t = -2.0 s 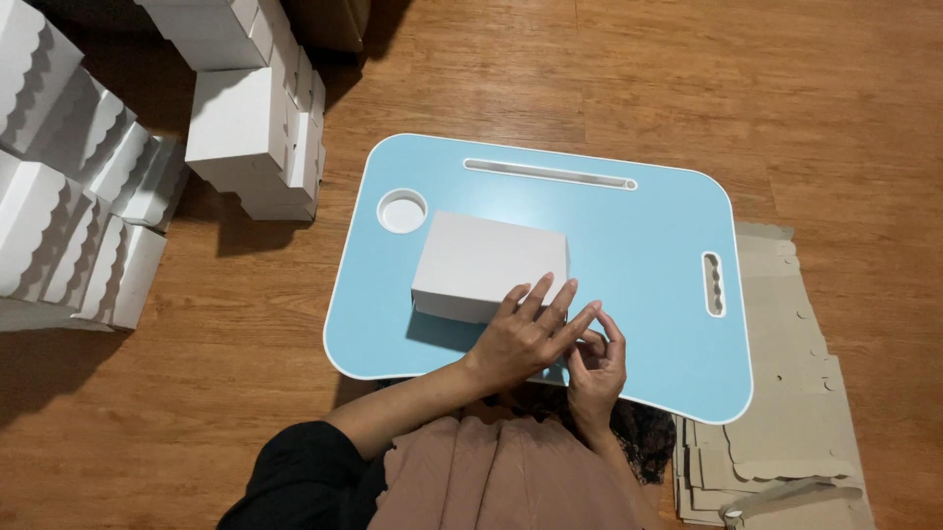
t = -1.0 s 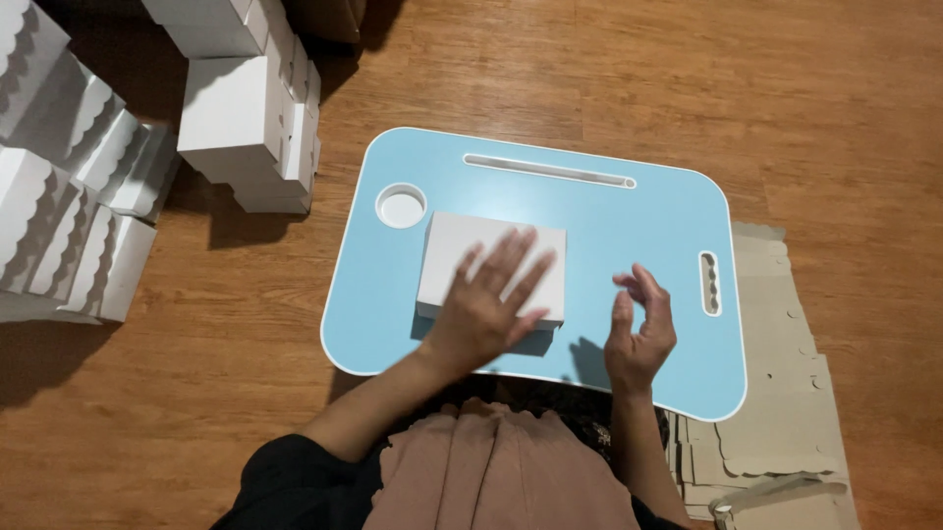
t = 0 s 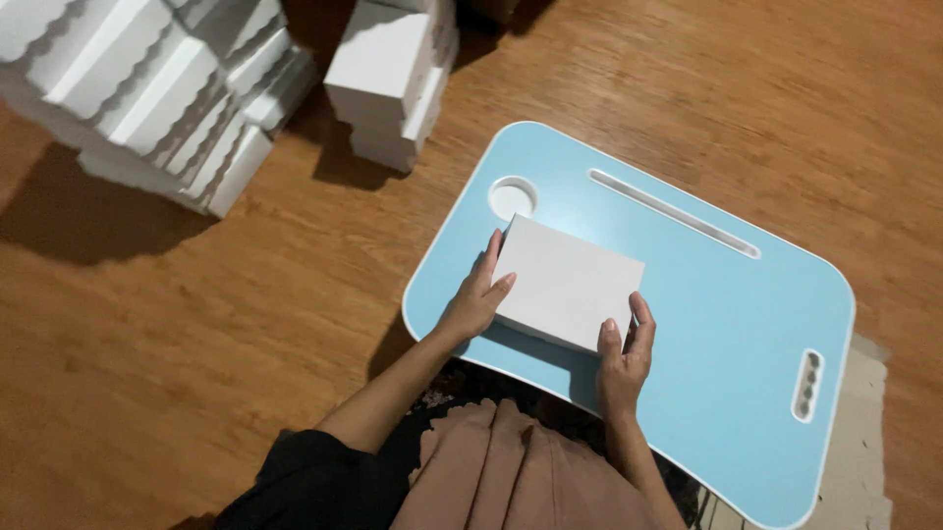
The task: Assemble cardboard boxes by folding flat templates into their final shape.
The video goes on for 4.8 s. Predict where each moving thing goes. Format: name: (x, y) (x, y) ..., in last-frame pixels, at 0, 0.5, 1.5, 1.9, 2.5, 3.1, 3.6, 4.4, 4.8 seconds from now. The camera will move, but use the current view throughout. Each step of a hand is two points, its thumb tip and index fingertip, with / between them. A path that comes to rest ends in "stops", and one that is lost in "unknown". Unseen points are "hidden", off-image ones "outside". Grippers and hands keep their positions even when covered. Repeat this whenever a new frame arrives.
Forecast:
white folded cardboard box: (567, 284) (418, 236) (380, 25) (394, 6) (394, 6) (394, 6) hidden hidden hidden
brown and white cardboard box template: (855, 449) (855, 449) (855, 449) (855, 449) (855, 449) (855, 449) (855, 449) (891, 471) outside
left hand: (511, 276)/(497, 230) (373, 255)/(343, 231) (351, 38)/(348, 63) (424, 93)/(380, 67) (540, 256)/(546, 226) (632, 309)/(646, 270) (685, 346)/(707, 309) (689, 328)/(705, 291) (685, 325)/(706, 291)
right hand: (611, 325)/(639, 297) (490, 225)/(486, 199) (494, 204)/(484, 188) (494, 204)/(484, 187) (555, 216)/(556, 199) (724, 315)/(744, 288) (816, 507)/(834, 505) (857, 519)/(825, 520) outside

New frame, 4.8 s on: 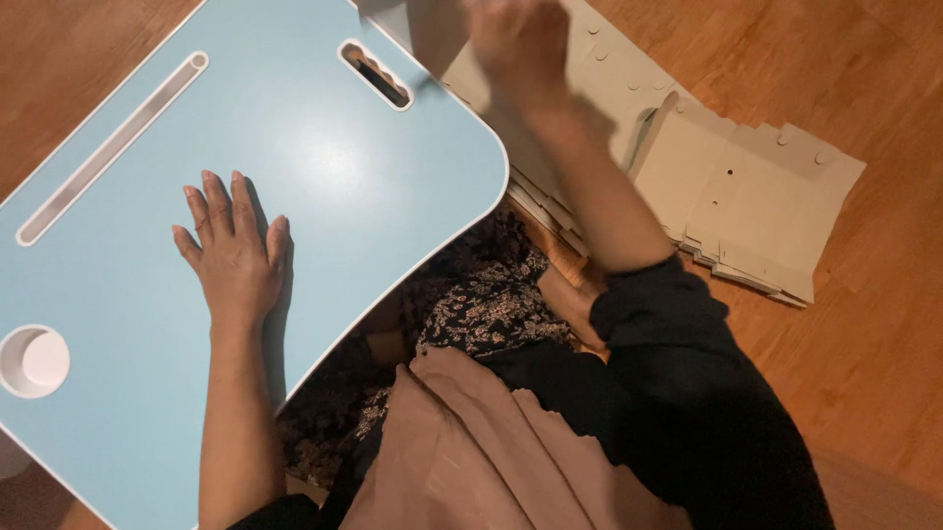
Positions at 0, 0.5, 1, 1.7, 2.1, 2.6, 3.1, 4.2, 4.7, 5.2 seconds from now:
brown and white cardboard box template: (420, 22) (481, 32) (519, 68) (516, 51) (393, 89) (104, 178) (72, 371) (191, 286) (197, 280) (205, 269)
left hand: (277, 219)/(237, 178) (282, 230)/(221, 182) (290, 224)/(255, 184) (285, 226)/(256, 184) (280, 228)/(252, 187) outside (152, 473)/(64, 422) (240, 372)/(203, 363) (330, 384)/(272, 345) (305, 386)/(267, 348)
right hand: outside/(492, 18) (387, 21)/(384, 17) (533, 170)/(551, 130) (548, 88)/(544, 84) unknown

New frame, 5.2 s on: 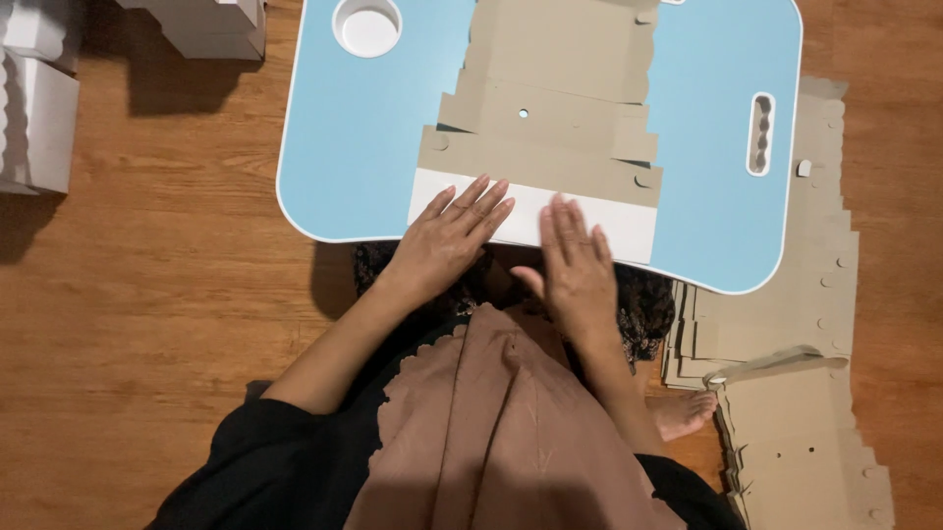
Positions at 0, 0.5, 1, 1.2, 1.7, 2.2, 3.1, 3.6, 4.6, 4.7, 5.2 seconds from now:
brown and white cardboard box template: (548, 118) (533, 140) (550, 116) (540, 116) (538, 119) (545, 118) (541, 120) (551, 123) (542, 116) stops
left hand: (476, 251)/(509, 204) (430, 249)/(450, 222) (436, 102)/(428, 64) (438, 108)/(419, 52) (548, 177)/(557, 125) (548, 174)/(561, 128) (548, 177)/(558, 128) (544, 136)/(552, 84) (515, 79)/(508, 28) stops
right hand: (512, 273)/(544, 211) (608, 262)/(604, 244) (661, 108)/(707, 65) (635, 108)/(667, 68) (616, 114)/(620, 88) (568, 84)/(571, 45) (586, 61)/(580, 32) (581, 72)/(572, 89) (570, 82)/(608, 43) (555, 87)/(580, 44) (581, 79)/(608, 38)

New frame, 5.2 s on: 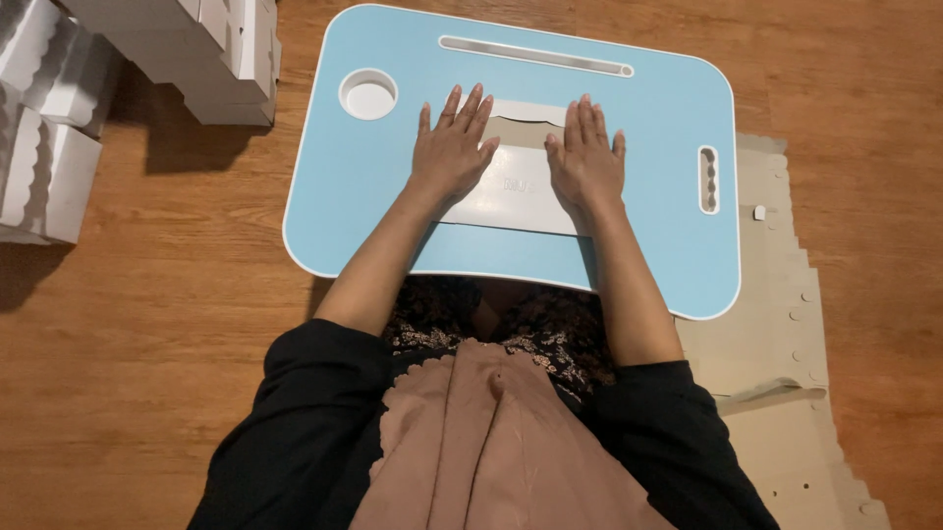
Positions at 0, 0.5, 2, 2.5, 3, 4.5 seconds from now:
brown and white cardboard box template: (519, 165) (535, 169) (526, 146) (524, 144) (525, 144) (517, 138)
left hand: (492, 137)/(488, 98) (377, 99)/(367, 67) (410, 217)/(407, 167) (405, 237)/(409, 246) (395, 233)/(386, 197) (500, 297)/(518, 255)
right hand: (551, 135)/(571, 104) (619, 140)/(635, 113) (630, 253)/(652, 217) (613, 272)/(609, 272) (646, 282)/(665, 257) (614, 254)/(616, 228)

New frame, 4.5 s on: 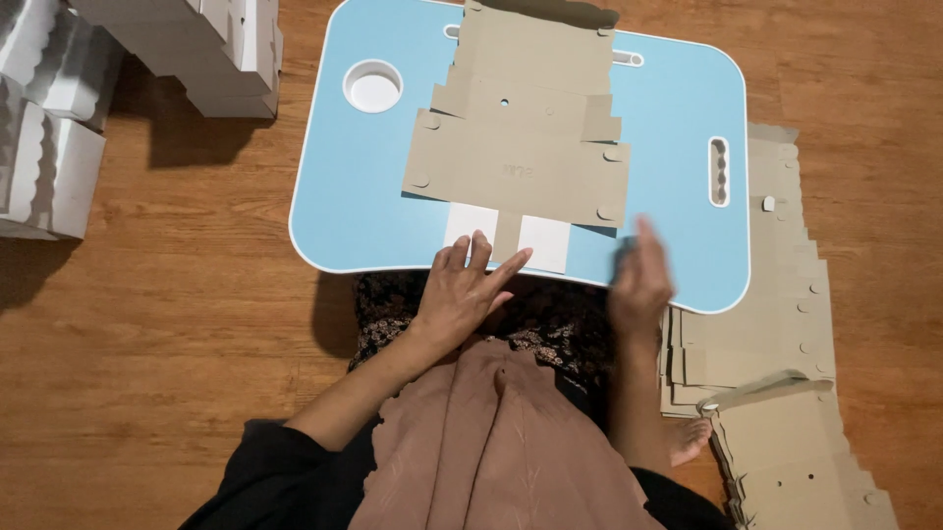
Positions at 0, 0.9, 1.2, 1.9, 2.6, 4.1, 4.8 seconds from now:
left hand: (507, 294)/(525, 251) (495, 275)/(508, 234) (371, 163)/(378, 124) (505, 166)/(493, 125) (493, 159)/(481, 117) (504, 157)/(505, 118) (442, 60)/(431, 9)
right hand: (624, 250)/(625, 224) (526, 193)/(545, 164) (530, 197)/(548, 167) (559, 186)/(573, 156) (535, 142)/(550, 115) (555, 93)/(564, 66) (557, 95)/(564, 68)

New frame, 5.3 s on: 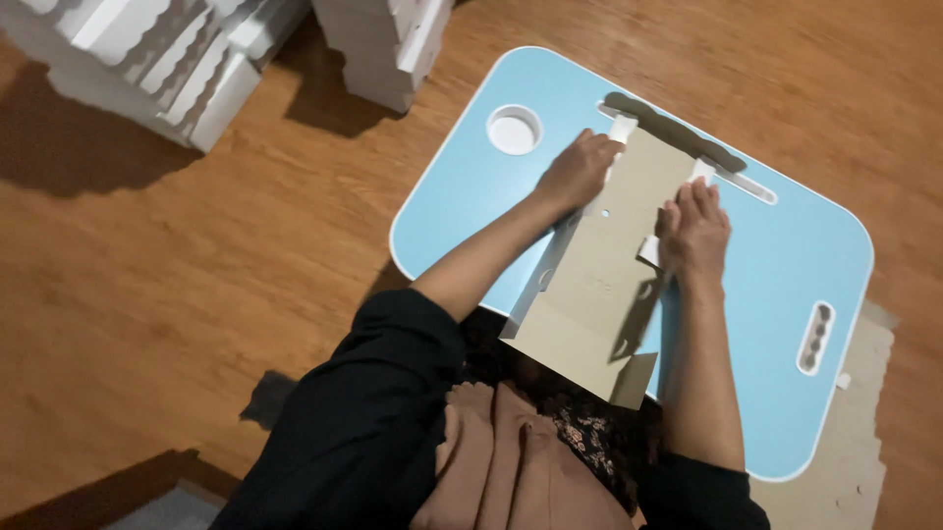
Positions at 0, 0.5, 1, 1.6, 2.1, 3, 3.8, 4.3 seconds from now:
brown and white cardboard box template: (619, 243) (617, 248) (620, 251) (619, 247) (623, 248) (612, 228) (611, 210) (615, 214)
left hand: (610, 157)/(628, 150) (594, 159)/(605, 140) (594, 159)/(628, 122) (638, 159)/(642, 116) (649, 150)/(642, 94) (561, 337)/(565, 271) (543, 348)/(545, 311) (551, 355)/(556, 311)
right hand: (669, 199)/(682, 182) (683, 190)/(710, 170) (681, 193)/(717, 160) (675, 171)/(700, 152) (668, 160)/(705, 144) (659, 243)/(668, 221) (583, 357)/(607, 316) (592, 361)/(609, 328)

